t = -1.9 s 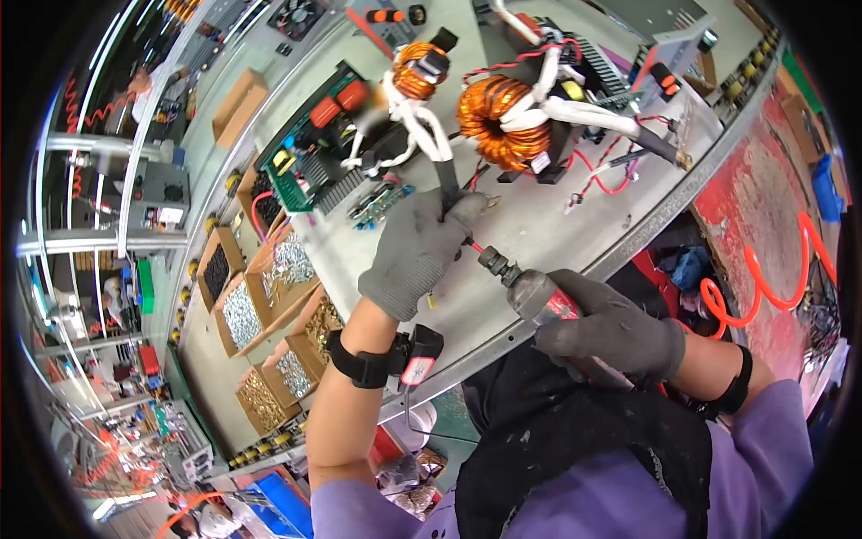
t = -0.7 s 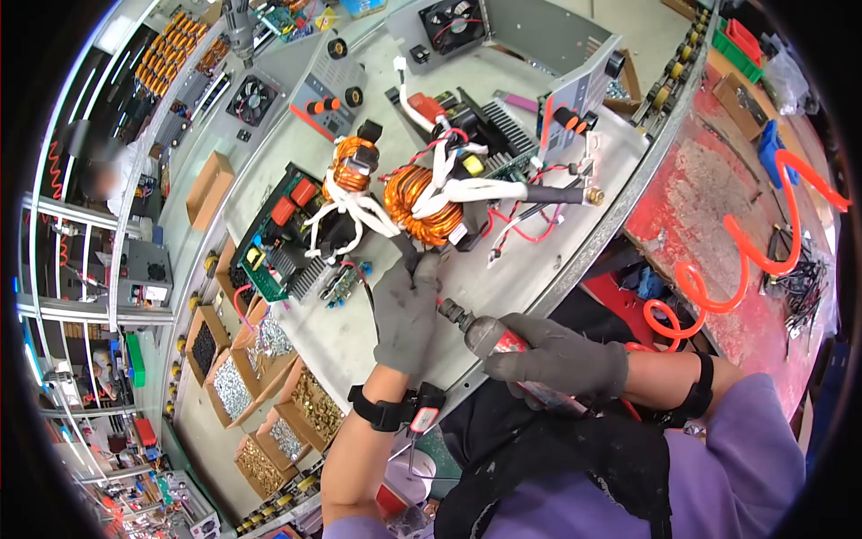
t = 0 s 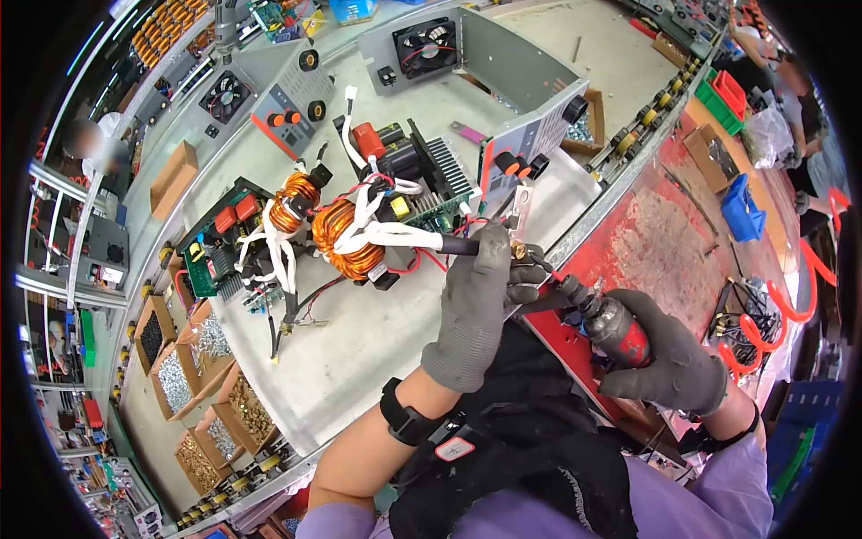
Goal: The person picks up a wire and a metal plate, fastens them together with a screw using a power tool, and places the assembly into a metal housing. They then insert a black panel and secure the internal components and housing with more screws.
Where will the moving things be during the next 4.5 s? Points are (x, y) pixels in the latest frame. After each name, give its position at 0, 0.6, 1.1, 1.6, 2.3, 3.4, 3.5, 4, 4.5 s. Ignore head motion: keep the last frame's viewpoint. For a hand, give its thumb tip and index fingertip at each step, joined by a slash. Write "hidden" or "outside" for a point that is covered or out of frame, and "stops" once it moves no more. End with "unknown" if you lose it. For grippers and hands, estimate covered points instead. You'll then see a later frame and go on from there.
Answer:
red and black pneumatic screwdriver: (613, 327) (605, 314) (584, 317) (663, 268) (654, 278) stops
circuit board assembly with large copper coil, black sheet and wired metal plate: (384, 209) (385, 210) (383, 210) (365, 210) (365, 210) (217, 334) (185, 327) (188, 274) (232, 280)
green circuit board assembly with copper coil and white leads: (249, 236) (249, 236) (249, 236) (249, 236) (197, 231) (148, 293) stops
grey metal housing with fan and knobs: (498, 81) (498, 81) (498, 81) (498, 81) (480, 75) (371, 152) (360, 148) (275, 263) (230, 272)
left hand: (493, 225)/(523, 235) (494, 230)/(517, 246) (488, 240)/(508, 256) (272, 297)/(234, 260) (167, 228)/(157, 192) (161, 332)/(182, 317) (127, 322)/(150, 317) (149, 278)/(163, 256) (262, 298)/(232, 257)
right hand: (603, 389)/(608, 300) (609, 367)/(592, 309) (582, 362)/(580, 301) (658, 289)/(673, 248) (522, 171)/(525, 144) (412, 271)/(410, 238) (409, 273)/(410, 244) (242, 238)/(237, 176) (164, 298)/(147, 268)

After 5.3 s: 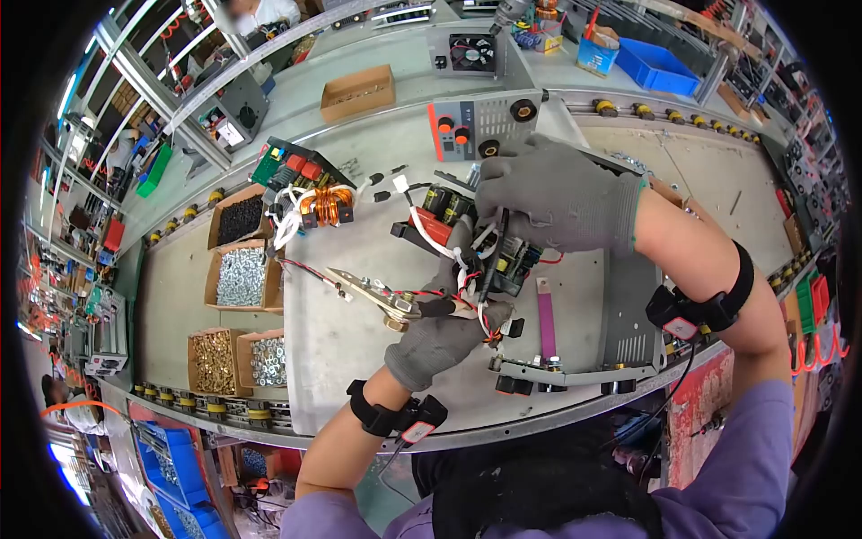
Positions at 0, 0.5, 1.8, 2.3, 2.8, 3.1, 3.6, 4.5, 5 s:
circuit board assembly with large copper coil, black sheet and wired metal plate: (478, 256) (488, 239) (521, 257) (553, 283) (562, 237) (561, 214) (590, 212) (601, 214) (598, 215)
left hand: (508, 309)/(466, 226) (481, 295)/(469, 225) (461, 281)/(482, 253) (485, 278)/(514, 238) (483, 266)/(485, 239) (499, 257)/(503, 229) (545, 238)/(543, 225) (537, 266)/(594, 234) (531, 284)/(553, 259)
right hand: (512, 218)/(481, 196) (549, 168)/(515, 130) (518, 196)/(506, 193) (584, 223)/(582, 213) (611, 310)/(618, 292) (628, 258)/(622, 234) (633, 300)/(630, 290) (640, 306)/(618, 281) (603, 195)/(587, 176)

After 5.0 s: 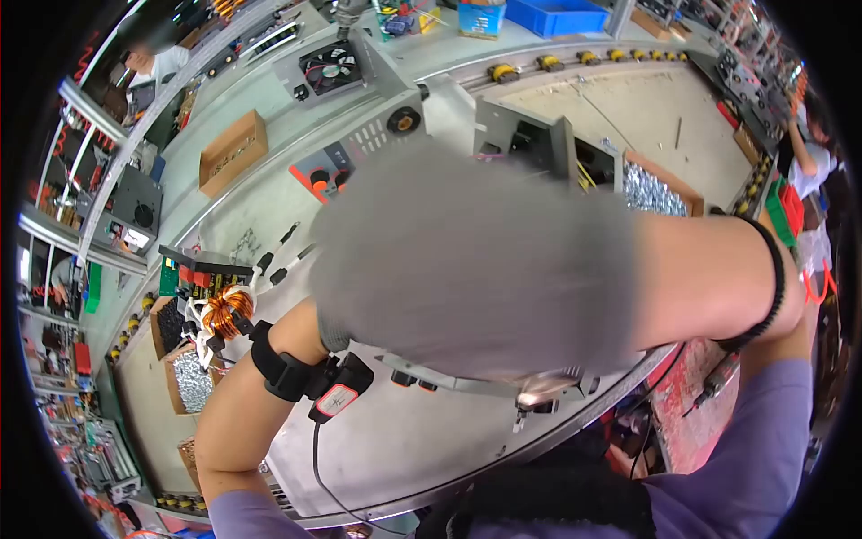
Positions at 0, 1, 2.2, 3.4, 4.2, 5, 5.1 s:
circuit board assembly with large copper coil, black sheet and wired metal plate: (515, 230) (517, 229) (545, 257) (526, 263) (521, 260) (535, 281) (540, 286)
left hand: (443, 361)/(469, 308) (468, 320)/(466, 295) (506, 358)/(517, 326) (494, 367)/(481, 319) (490, 345)/(476, 297) (543, 390)/(511, 355) (549, 391)/(517, 364)
right hand: (491, 269)/(459, 248) (571, 132)/(552, 123) (669, 164)/(652, 141) (587, 279)/(536, 211) (552, 275)/(538, 194) (554, 266)/(549, 186) (553, 261)/(549, 182)

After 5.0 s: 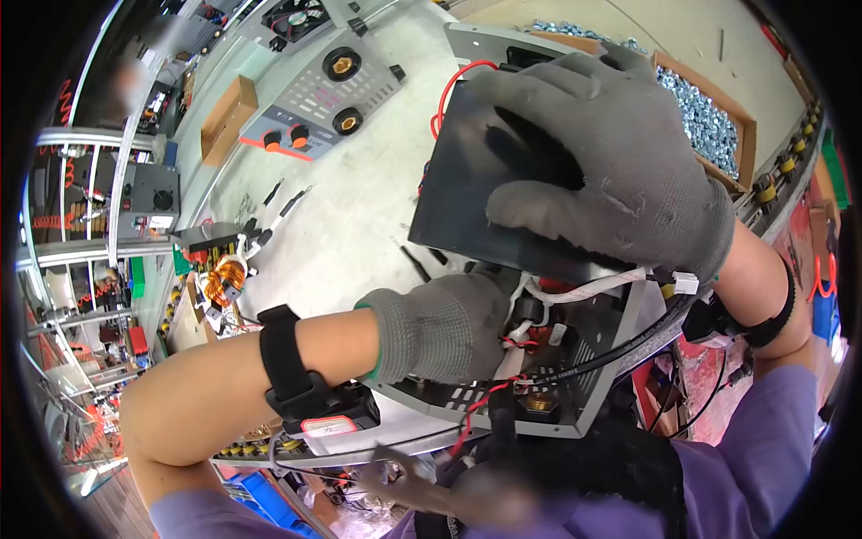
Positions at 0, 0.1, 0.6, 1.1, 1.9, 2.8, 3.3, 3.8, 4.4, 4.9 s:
red and black pneumatic screwdriver: (750, 364) (750, 364) (750, 364) (750, 364) (750, 364) (750, 364) (750, 364) (750, 364) (759, 343) (628, 438)
circuit board assembly with large copper coil, black sheet and wired metal plate: (505, 222) (509, 230) (519, 243) (497, 266) (506, 230) (534, 226) (525, 210) (539, 218) stops
left hand: (521, 359)/(494, 307) (528, 361)/(500, 319) (520, 363)/(519, 306) (453, 362)/(507, 324) (498, 342)/(537, 284) (493, 297)/(519, 265) (510, 290)/(504, 282) (379, 311)/(408, 281) (231, 359)/(226, 351) (231, 344)/(228, 336)
right hand: (520, 205)/(491, 95) (515, 199)/(484, 90) (566, 139)/(531, 81) (592, 354)/(567, 349) (587, 320)/(590, 307) (561, 227)/(539, 193) (584, 231)/(574, 213) (777, 181)/(756, 126) (765, 344)/(768, 328) (629, 485)/(655, 413)

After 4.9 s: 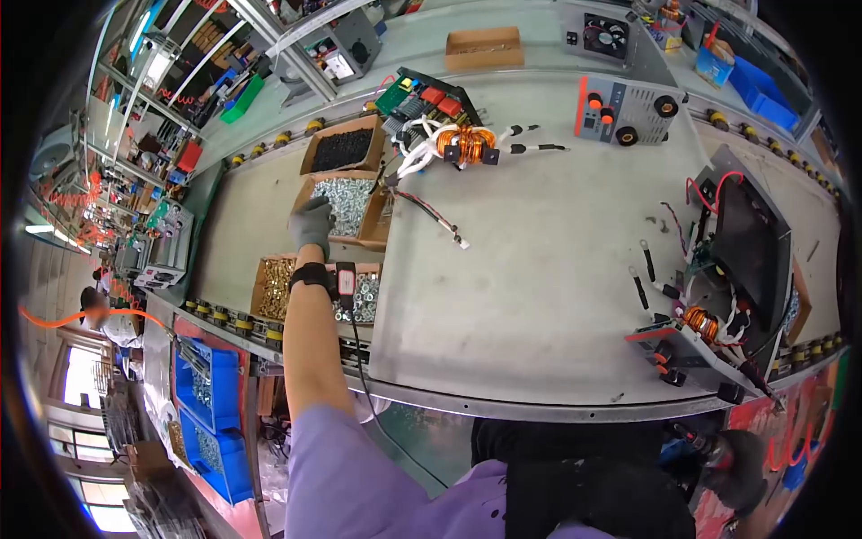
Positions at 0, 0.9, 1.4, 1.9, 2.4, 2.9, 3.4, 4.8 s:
red and black pneumatic screwdriver: (710, 449) (647, 417) (646, 421) (754, 456) (740, 429) (758, 418) (763, 412) (782, 369)
grey metal housing with fan and knobs: (754, 296) (754, 296) (754, 296) (754, 296) (755, 313) (761, 321) (764, 317) (764, 306)
small silver screw: hidden (573, 350) (584, 369) (657, 369) (710, 366) (738, 385) hidden hidden
left hand: (328, 214)/(329, 206) (600, 341)/(603, 298) (623, 358)/(626, 339) (724, 329)/(719, 297) (715, 353)/(701, 309) (710, 358)/(702, 321) (711, 356)/(709, 322) (725, 318)/(723, 315)
right hand: (700, 490)/(718, 445) (642, 464)/(662, 407) (643, 465)/(667, 403) (753, 496)/(772, 439) (744, 456)/(761, 418) (749, 444)/(769, 401) (753, 436)/(775, 392) (781, 386)/(798, 343)

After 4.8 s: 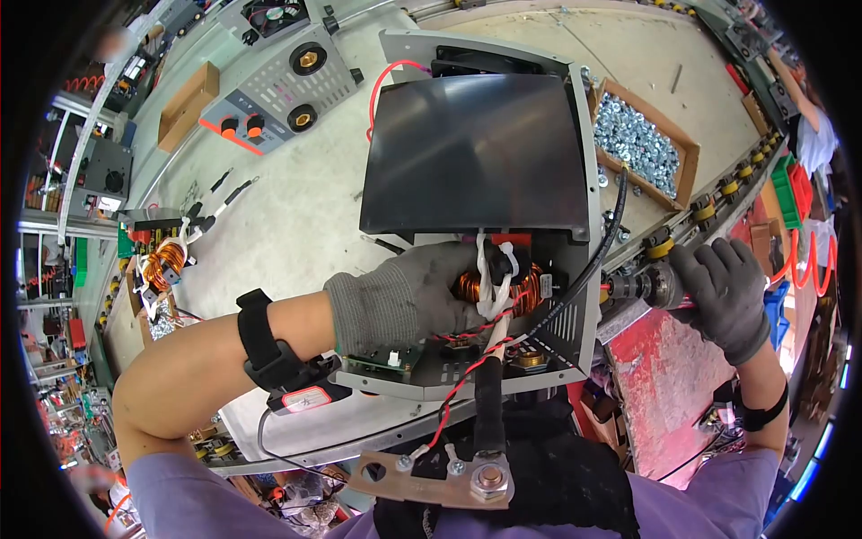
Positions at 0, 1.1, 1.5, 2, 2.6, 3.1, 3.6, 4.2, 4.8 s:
red and black pneumatic screwdriver: (663, 286) (583, 356) (640, 356) (657, 356) (685, 323) (654, 292) (649, 299) (649, 257) (639, 250)
circuit board assembly with large copper coil, black sheet and wired metal plate: (482, 189) (473, 156) (473, 156) (473, 156) (449, 173) (410, 162) (362, 179) (391, 183) (426, 174)
grey metal housing with fan and knobs: (572, 229) (552, 197) (552, 197) (552, 197) (547, 235) (509, 221) (470, 222) (500, 228) (522, 218)
small silver screw: hidden (335, 280) (417, 228) (495, 246) (621, 245) (595, 233) (587, 255) (595, 248) (569, 249)
left hand: (495, 283)/(506, 268) (292, 235)/(355, 270) (344, 166)/(424, 176) (465, 187)/(486, 172) (465, 249)/(462, 283) (433, 253)/(454, 279) (400, 273)/(415, 289) (434, 270)/(436, 288) (468, 247)/(466, 266)
right hand: (676, 302)/(679, 243) (554, 424)/(601, 319) (611, 440)/(639, 320) (649, 436)/(643, 338) (681, 387)/(683, 321) (655, 344)/(658, 280) (659, 339)/(662, 284) (670, 252)/(671, 233) (656, 250)/(664, 235)

